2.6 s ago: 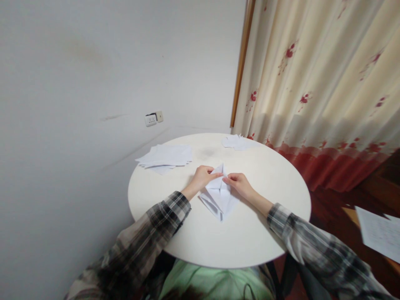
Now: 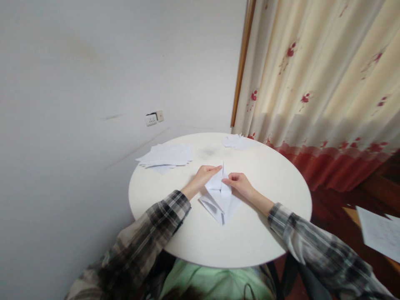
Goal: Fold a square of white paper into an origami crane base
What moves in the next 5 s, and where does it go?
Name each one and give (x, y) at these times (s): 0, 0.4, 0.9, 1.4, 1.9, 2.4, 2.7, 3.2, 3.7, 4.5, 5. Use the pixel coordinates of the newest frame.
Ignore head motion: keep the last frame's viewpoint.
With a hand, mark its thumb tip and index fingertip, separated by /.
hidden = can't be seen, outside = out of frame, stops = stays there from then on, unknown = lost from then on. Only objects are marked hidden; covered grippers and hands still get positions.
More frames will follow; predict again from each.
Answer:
left hand: (224, 168)/(222, 175) (227, 176)/(219, 180) (226, 171)/(222, 175) (224, 169)/(222, 173) (226, 176)/(222, 178) (225, 170)/(222, 173) (222, 167)/(223, 171) (225, 174)/(217, 179) (223, 171)/(214, 176) (221, 175)/(215, 177) (221, 176)/(213, 178)

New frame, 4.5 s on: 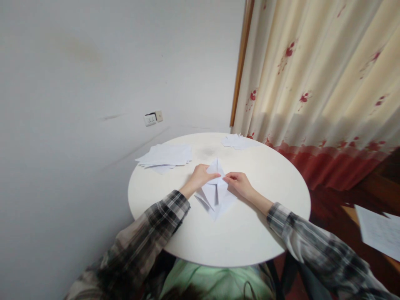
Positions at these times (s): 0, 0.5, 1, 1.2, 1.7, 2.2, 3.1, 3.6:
folded white origami paper: (216, 191) (216, 190) (219, 189) (219, 190) (219, 186) (223, 183) (224, 180) (222, 177)
left hand: (221, 175)/(214, 177) (220, 176)/(213, 178) (222, 181)/(217, 182) (220, 183)/(215, 185) (218, 175)/(216, 161) (222, 187)/(225, 187) (226, 190)/(228, 191) (222, 190)/(228, 192)

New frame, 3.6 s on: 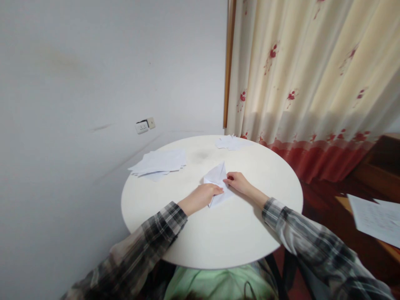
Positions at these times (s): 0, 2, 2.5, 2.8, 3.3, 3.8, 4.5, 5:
folded white origami paper: (219, 181) (217, 184) (217, 188) (217, 190) (219, 187) (218, 184) (221, 184) (221, 176)
left hand: (220, 194)/(226, 196) (219, 200)/(226, 199) (207, 211)/(219, 213) (205, 217)/(216, 222) (207, 180)/(207, 168) (214, 184)/(211, 178) (218, 188)/(215, 178) (217, 185)/(213, 177)

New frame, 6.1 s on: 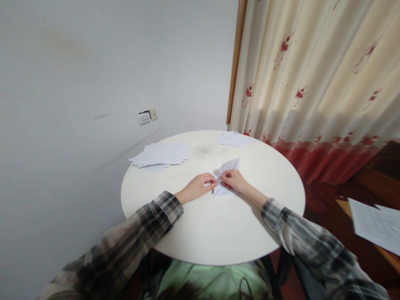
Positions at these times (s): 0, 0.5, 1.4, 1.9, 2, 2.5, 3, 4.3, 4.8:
left hand: (217, 185)/(218, 187) (215, 190)/(211, 193) (219, 186)/(218, 191) (216, 194)/(224, 190) (215, 195)/(224, 191) (216, 198)/(226, 196) (215, 198)/(225, 197) (214, 192)/(219, 193) (213, 189)/(212, 191)

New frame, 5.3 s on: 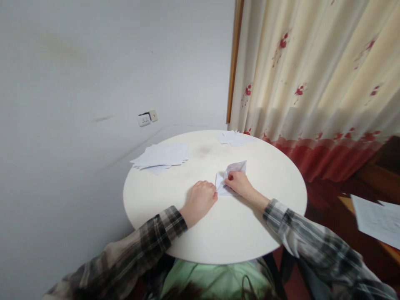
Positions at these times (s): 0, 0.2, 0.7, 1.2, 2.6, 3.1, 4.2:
left hand: (214, 193)/(214, 195) (214, 193)/(215, 195) (213, 192)/(214, 195) (213, 191)/(214, 192) (216, 202)/(227, 200) (215, 203)/(224, 204) (219, 206)/(228, 198)

